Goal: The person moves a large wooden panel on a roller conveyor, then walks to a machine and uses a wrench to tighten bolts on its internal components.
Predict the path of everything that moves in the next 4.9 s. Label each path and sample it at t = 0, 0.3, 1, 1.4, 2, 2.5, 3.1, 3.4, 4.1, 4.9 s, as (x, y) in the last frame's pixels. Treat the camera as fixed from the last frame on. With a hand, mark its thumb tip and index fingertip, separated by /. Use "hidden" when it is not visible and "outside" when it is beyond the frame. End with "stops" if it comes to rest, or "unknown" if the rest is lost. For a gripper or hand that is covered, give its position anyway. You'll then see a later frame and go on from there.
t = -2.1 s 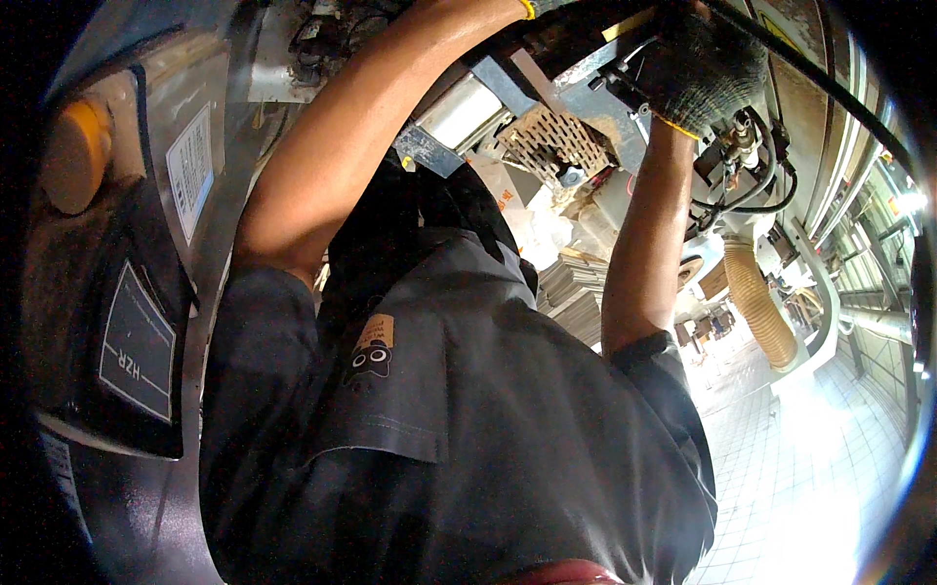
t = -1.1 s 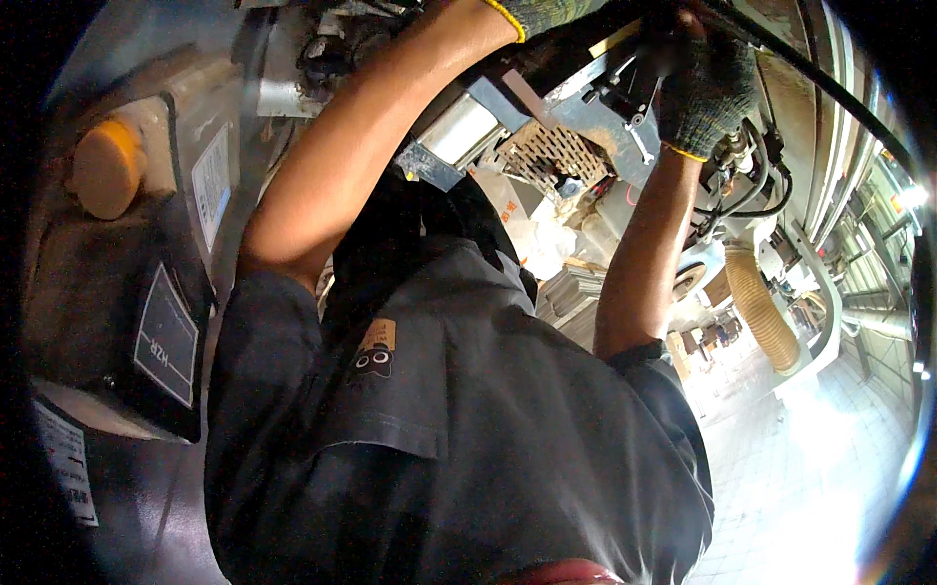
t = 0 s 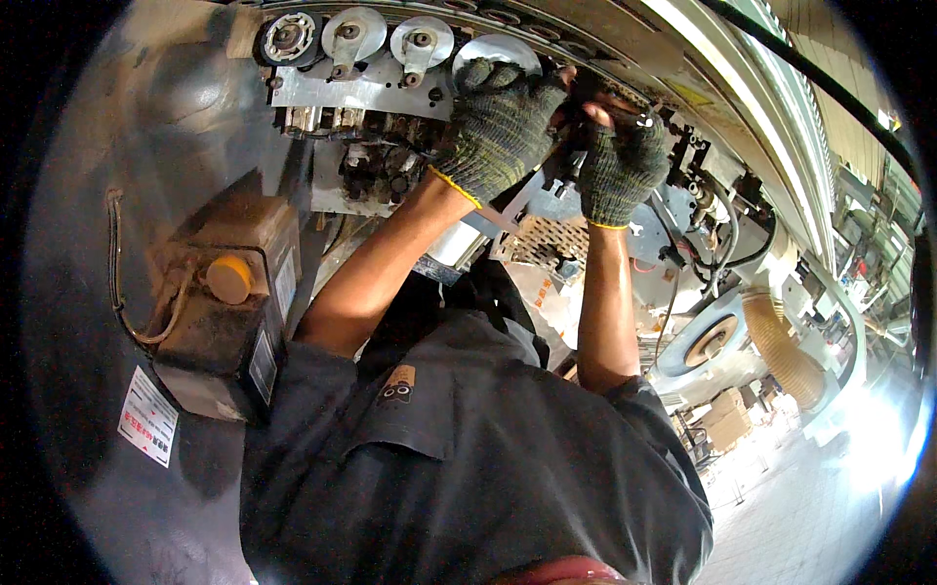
long dark hex key: (627, 114) (626, 114) (643, 110) (646, 106) (651, 101) (652, 103) (658, 104) hidden hidden hidden
left hand: (559, 121)/(576, 72) (556, 122)/(551, 93) (549, 112)/(537, 93) (555, 82)/(554, 67) (555, 72)/(544, 72) (554, 88)/(545, 88) (544, 104)/(535, 106) (540, 111)/(531, 112) (534, 122)/(528, 123) (534, 128)/(527, 129)
right hand: (594, 103)/(606, 99) (601, 111)/(599, 98) (602, 111)/(608, 100) (615, 112)/(612, 103) (613, 103)/(622, 103) (611, 109)/(623, 93) (618, 111)/(626, 100) (605, 98)/(617, 102) (625, 97)/(626, 87) (610, 99)/(616, 82)

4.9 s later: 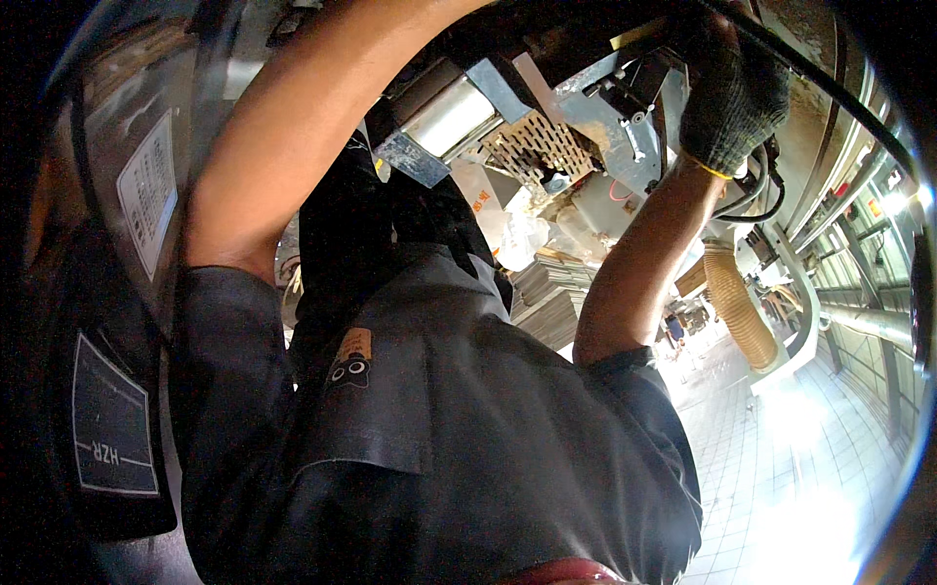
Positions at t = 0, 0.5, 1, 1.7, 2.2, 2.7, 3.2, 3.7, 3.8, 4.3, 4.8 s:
left hand: (618, 4)/(599, 2) (617, 8)/(597, 3) (622, 12)/(602, 7) (621, 11)/(600, 3) (624, 12)/(603, 4) (626, 11)/(605, 1) (631, 8)/outside outside outside outside outside
right hand: (716, 19)/(723, 8) (710, 14)/(722, 5) (715, 20)/(728, 8) (716, 24)/(725, 10) (705, 23)/(713, 13) (700, 24)/(706, 10) (701, 17)/(708, 7) (705, 29)/(708, 17) (708, 29)/(708, 20) (676, 22)/(683, 13) (695, 11)/(693, 18)

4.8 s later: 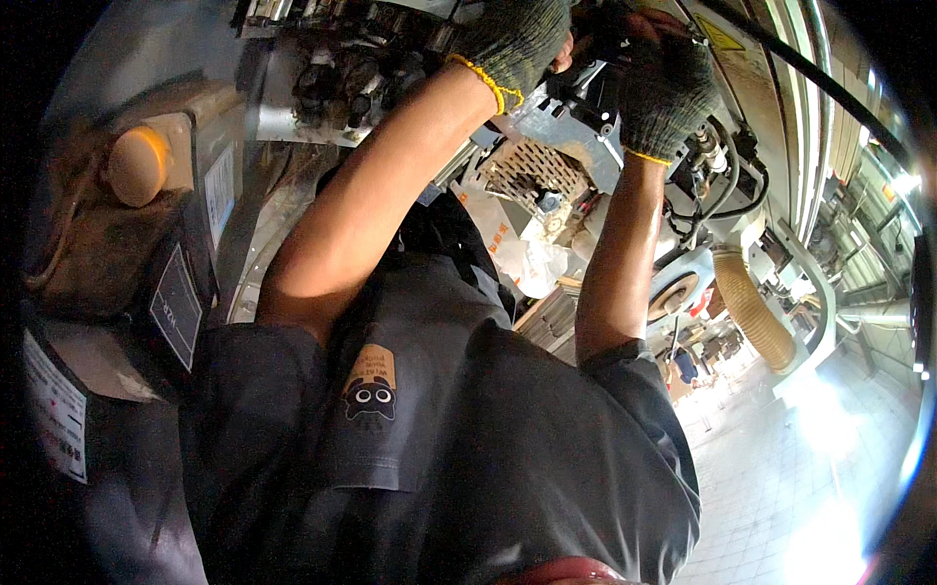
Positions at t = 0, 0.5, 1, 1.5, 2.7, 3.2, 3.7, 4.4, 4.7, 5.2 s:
left hand: outside/(555, 26) outside/(562, 25) outside/(548, 18) (572, 28)/(561, 39) (563, 20)/(568, 22) (568, 19)/(569, 26) (559, 33)/(553, 30) outside/(562, 3) outside outside
right hand: (630, 21)/(634, 28) (643, 37)/(642, 23) (649, 34)/(657, 25) (646, 27)/(658, 16) (653, 36)/(656, 10) (649, 42)/(650, 19) (648, 39)/(653, 31) (642, 34)/(644, 22) stops

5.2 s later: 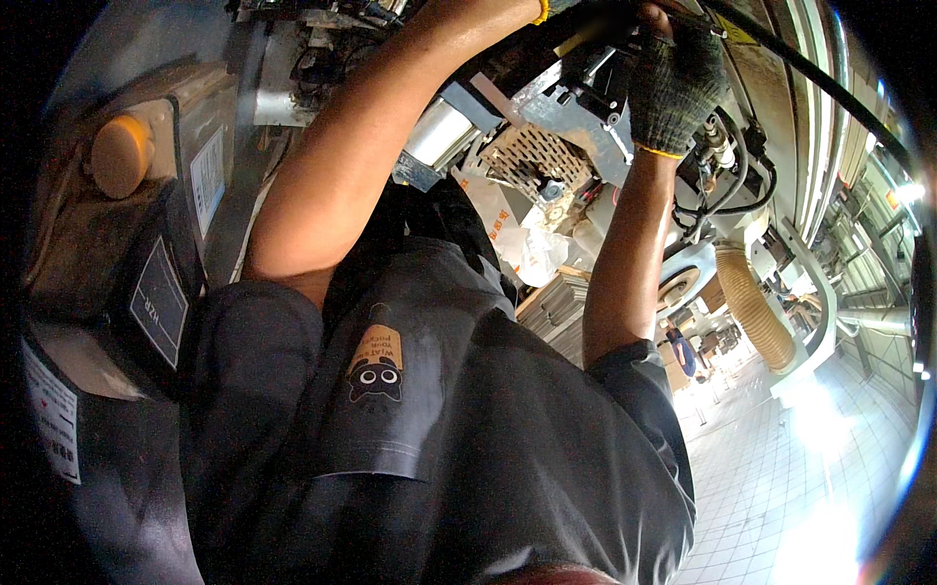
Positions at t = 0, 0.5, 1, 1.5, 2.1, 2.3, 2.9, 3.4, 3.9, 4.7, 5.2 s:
long dark hex key: (697, 22) (700, 25) (690, 20) (693, 21) (697, 23) (698, 22) (697, 27) (697, 31) (695, 31) (682, 63) (679, 65)
small silver wrench: hidden hidden hidden hidden hidden hidden hidden hidden outside (587, 14) (586, 21)
left hand: outside outside outside outside outside outside outside/(590, 2) outside (589, 5)/(584, 8) (596, 17)/(597, 12) (568, 20)/(587, 10)
right hand: (647, 19)/(651, 12) (652, 28)/(660, 18) (654, 21)/(663, 13) (645, 10)/(648, 14) (651, 15)/(651, 9) (648, 9)/(642, 14) (649, 11)/(658, 14) (646, 22)/(656, 13) (650, 16)/(656, 18) (634, 38)/(657, 32) (640, 43)/(651, 35)

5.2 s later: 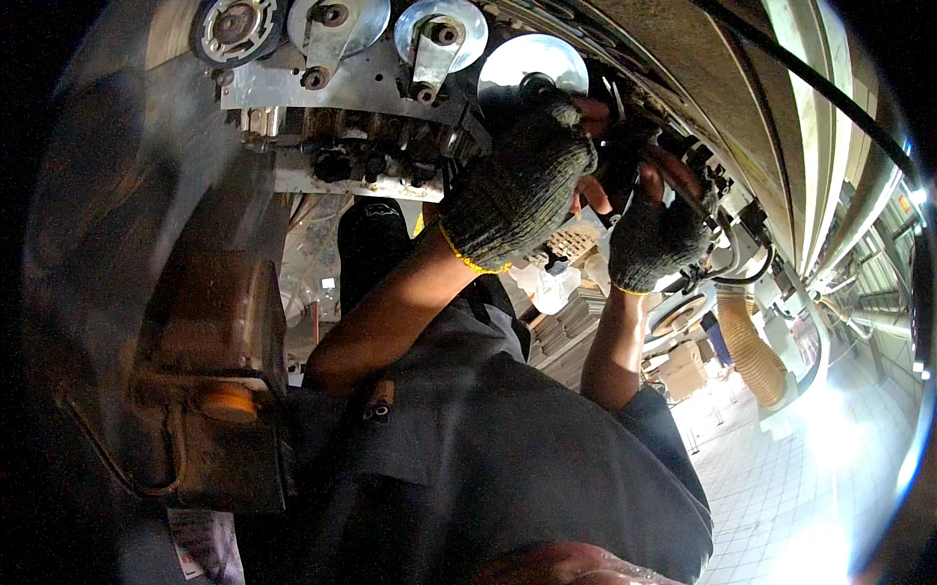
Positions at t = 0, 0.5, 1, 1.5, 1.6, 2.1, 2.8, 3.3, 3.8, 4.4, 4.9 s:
long dark hex key: (679, 190) (680, 191) (685, 190) (686, 191) (690, 194) (670, 181) (625, 168) (632, 177) (654, 190) (663, 185) (664, 180)
small silver wrench: (590, 151) (590, 149) (591, 147) (595, 148) (594, 146) (556, 145) (509, 146) (519, 159) (539, 162) (572, 156) (578, 155)
left hand: (571, 161)/(593, 127) (578, 138)/(597, 143) (573, 147)/(604, 134) (566, 141)/(605, 156) (574, 159)/(600, 172) (567, 138)/(560, 148) (505, 125)/(530, 134) (529, 156)/(545, 124) (554, 161)/(567, 135) (576, 150)/(589, 104) (582, 154)/(597, 102)
right hand: (644, 163)/(656, 154) (649, 169)/(669, 157) (646, 155)/(672, 156) (663, 170)/(665, 156) (662, 165)/(666, 156) (642, 166)/(656, 154) (609, 166)/(631, 153) (602, 160)/(633, 151) (638, 177)/(656, 165) (660, 184)/(667, 172) (657, 179)/(666, 172)

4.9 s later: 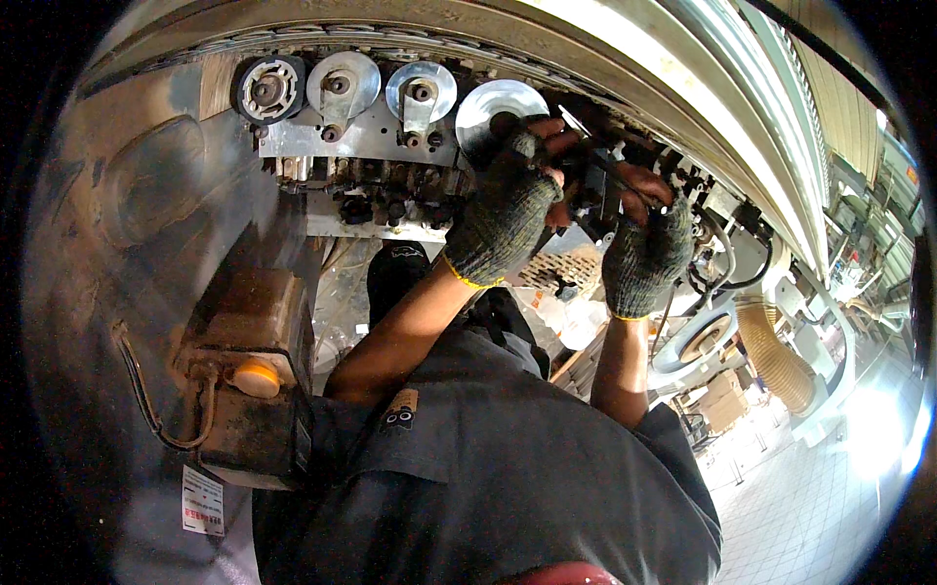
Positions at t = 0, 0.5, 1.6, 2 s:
long dark hex key: (632, 187) (637, 191) (644, 175) (653, 160)
small silver wrench: (553, 178) (560, 189) (561, 159) (563, 133)
left hand: (555, 177)/(565, 129) (560, 185)/(566, 141) (556, 170)/(567, 163) (559, 156)/(555, 142)
right hand: (627, 188)/(631, 179) (629, 187)/(634, 180) (625, 171)/(629, 157) (621, 150)/(627, 147)

